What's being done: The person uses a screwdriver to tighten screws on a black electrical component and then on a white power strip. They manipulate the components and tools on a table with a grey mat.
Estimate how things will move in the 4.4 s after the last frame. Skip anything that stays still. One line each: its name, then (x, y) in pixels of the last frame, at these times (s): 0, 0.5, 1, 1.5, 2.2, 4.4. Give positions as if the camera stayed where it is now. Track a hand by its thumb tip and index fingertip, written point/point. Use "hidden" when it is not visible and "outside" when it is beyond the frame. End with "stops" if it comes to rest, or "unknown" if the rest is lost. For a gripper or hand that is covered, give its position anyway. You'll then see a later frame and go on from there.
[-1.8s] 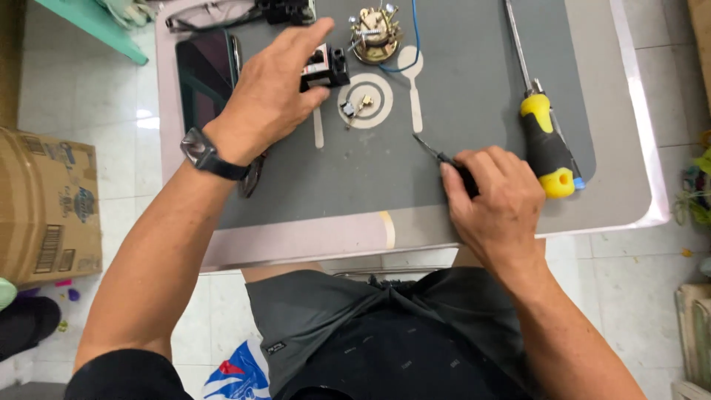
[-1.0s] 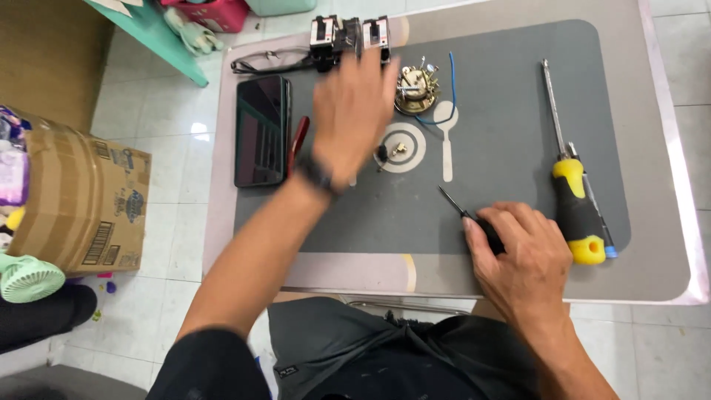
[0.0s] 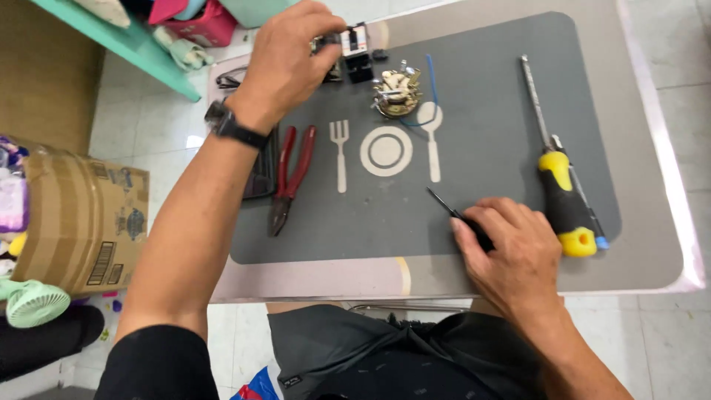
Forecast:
round brass rotary switch with blue wire: (397, 91) (397, 91) (397, 85) (402, 41) stops
small black screwdriver: (460, 219) (456, 203) (455, 198) (457, 200) (448, 202) hidden
left hand: (337, 43)/(342, 25) (370, 51)/(386, 61) (396, 115)/(397, 122) (372, 96)/(384, 100) (355, 68)/(351, 34) (255, 271)/(262, 275)
right hand: (458, 215)/(468, 217) (457, 210)/(467, 216) (456, 209)/(466, 215) (459, 209)/(465, 215) (458, 210)/(465, 220) (555, 380)/(551, 387)

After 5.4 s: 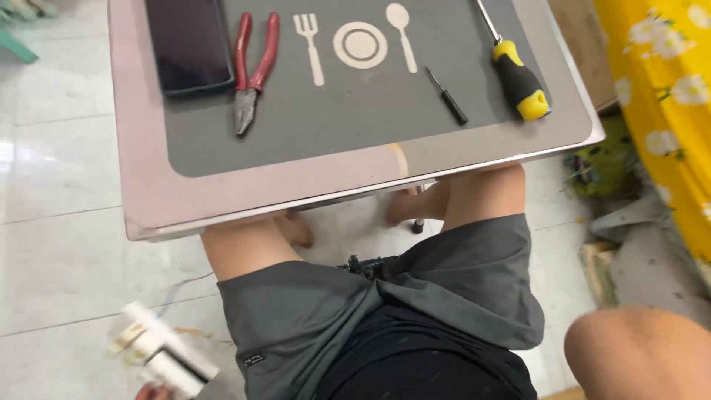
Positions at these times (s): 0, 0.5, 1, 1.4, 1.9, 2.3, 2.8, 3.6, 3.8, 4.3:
small black screwdriver: (448, 98) (539, 117) (552, 113) (575, 86) (617, 39) outside (567, 10) (453, 54) (449, 54) (441, 58)
white power strip board with sockets and switches: (164, 353) (255, 265) (442, 83) (429, 86) (449, 93) (449, 92) (444, 101) stops
right hand: (484, 396)/outside (522, 137)/(534, 100) (523, 121)/(538, 73) (535, 116)/(534, 60) (619, 60)/(613, 25) (539, 16)/outside (516, 21)/outside (441, 31)/(439, 31) (439, 33)/(433, 33) (426, 43)/(423, 28)

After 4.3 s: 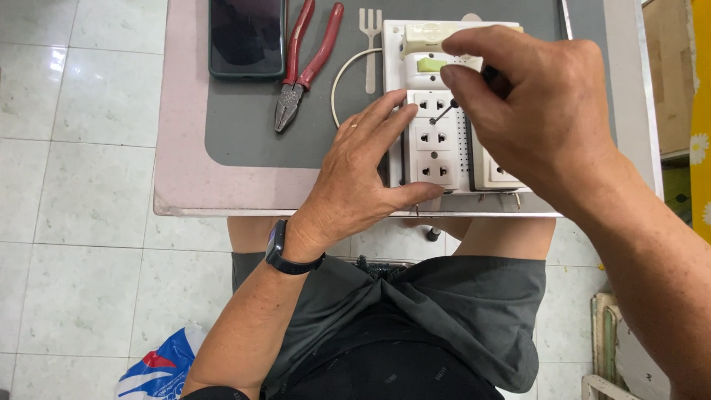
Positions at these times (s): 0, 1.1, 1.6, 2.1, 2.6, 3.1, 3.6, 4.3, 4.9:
small black screwdriver: (462, 96) (440, 114) (445, 108) (442, 110) (450, 114) (452, 113) hidden hidden hidden
left hand: (440, 192)/(415, 104) (443, 202)/(412, 95) (441, 207)/(409, 100) (438, 206)/(407, 99) (460, 116)/(442, 127) (439, 111)/(427, 130) (460, 115)/(460, 122) (433, 119)/(444, 128) (444, 113)/(432, 135)
right hand: (450, 67)/(449, 48) (458, 82)/(436, 81) (437, 78)/(436, 54) (458, 77)/(436, 78) (458, 79)/(427, 53) (466, 38)/(439, 72) (480, 39)/(471, 102) (471, 32)/(449, 73) (455, 72)/(446, 61)

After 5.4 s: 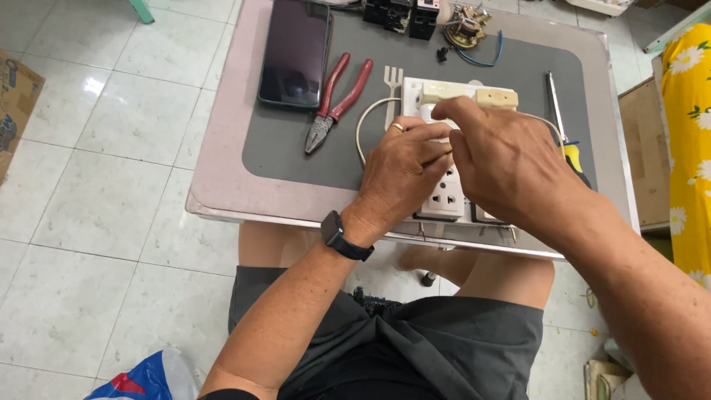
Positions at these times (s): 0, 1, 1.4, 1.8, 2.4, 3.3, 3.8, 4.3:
small black screwdriver: hidden (456, 153) (456, 157) (474, 130) (470, 124) (468, 131) (467, 135) (471, 137)
left hand: (453, 149)/(442, 168) (417, 153)/(454, 133) (452, 163)/(465, 146) (468, 155)/(441, 174) (461, 151)/(442, 174) (464, 150)/(451, 158) (462, 153)/(465, 138) (464, 153)/(457, 156)
right hand: (457, 130)/(447, 111) (450, 115)/(461, 107) (460, 128)/(451, 108) (448, 127)/(492, 146) (447, 122)/(493, 141) (472, 143)/(454, 122) (440, 124)/(477, 121) (454, 128)/(487, 149)

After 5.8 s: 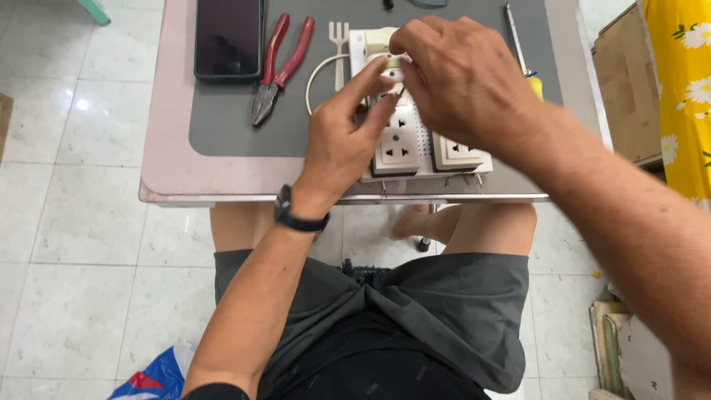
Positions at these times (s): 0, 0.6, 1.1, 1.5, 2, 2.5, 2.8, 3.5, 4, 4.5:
left hand: (393, 102)/(384, 61) (402, 164)/(364, 101) (400, 167)/(368, 105) (397, 167)/(372, 110) (397, 167)/(371, 107) (397, 167)/(372, 107) (397, 168)/(372, 108) (395, 168)/(370, 107) (397, 168)/(371, 106) (402, 180)/(372, 105)
right hand: (404, 54)/(401, 48) (380, 66)/(378, 43) (393, 60)/(382, 53) (388, 67)/(366, 54) (385, 73)/(368, 61) (397, 74)/(376, 56) (398, 66)/(379, 58) (382, 70)/(385, 52) (390, 57)/(393, 55) (398, 67)/(380, 56)

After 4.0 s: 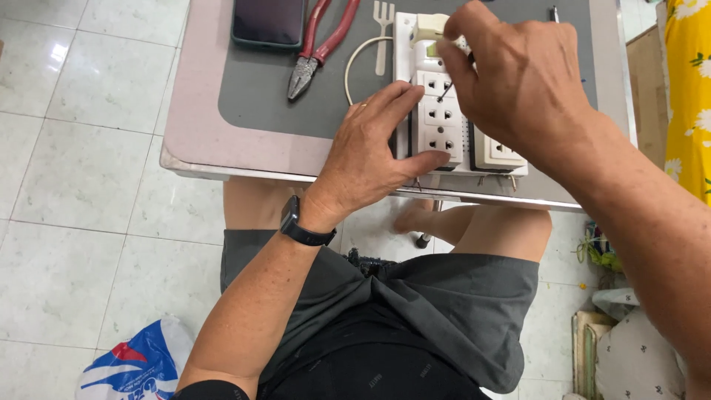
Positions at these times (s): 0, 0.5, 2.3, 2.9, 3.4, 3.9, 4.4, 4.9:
small black screwdriver: (450, 87) (450, 89) hidden (478, 113) (478, 109) (463, 122) (464, 124) hidden
left hand: (448, 158)/(425, 89) (445, 171)/(425, 89) (448, 172)/(428, 90) (448, 168)/(442, 97) (446, 168)/(440, 98) (446, 168)/(444, 98) (453, 168)/(446, 101) (428, 129)/(431, 130)
right hand: (457, 39)/(460, 38) (466, 51)/(447, 36) (488, 68)/(471, 47) (494, 84)/(472, 62) (495, 81)/(474, 63) (474, 85)/(456, 77) (463, 89)/(447, 76) (511, 64)/(515, 28)

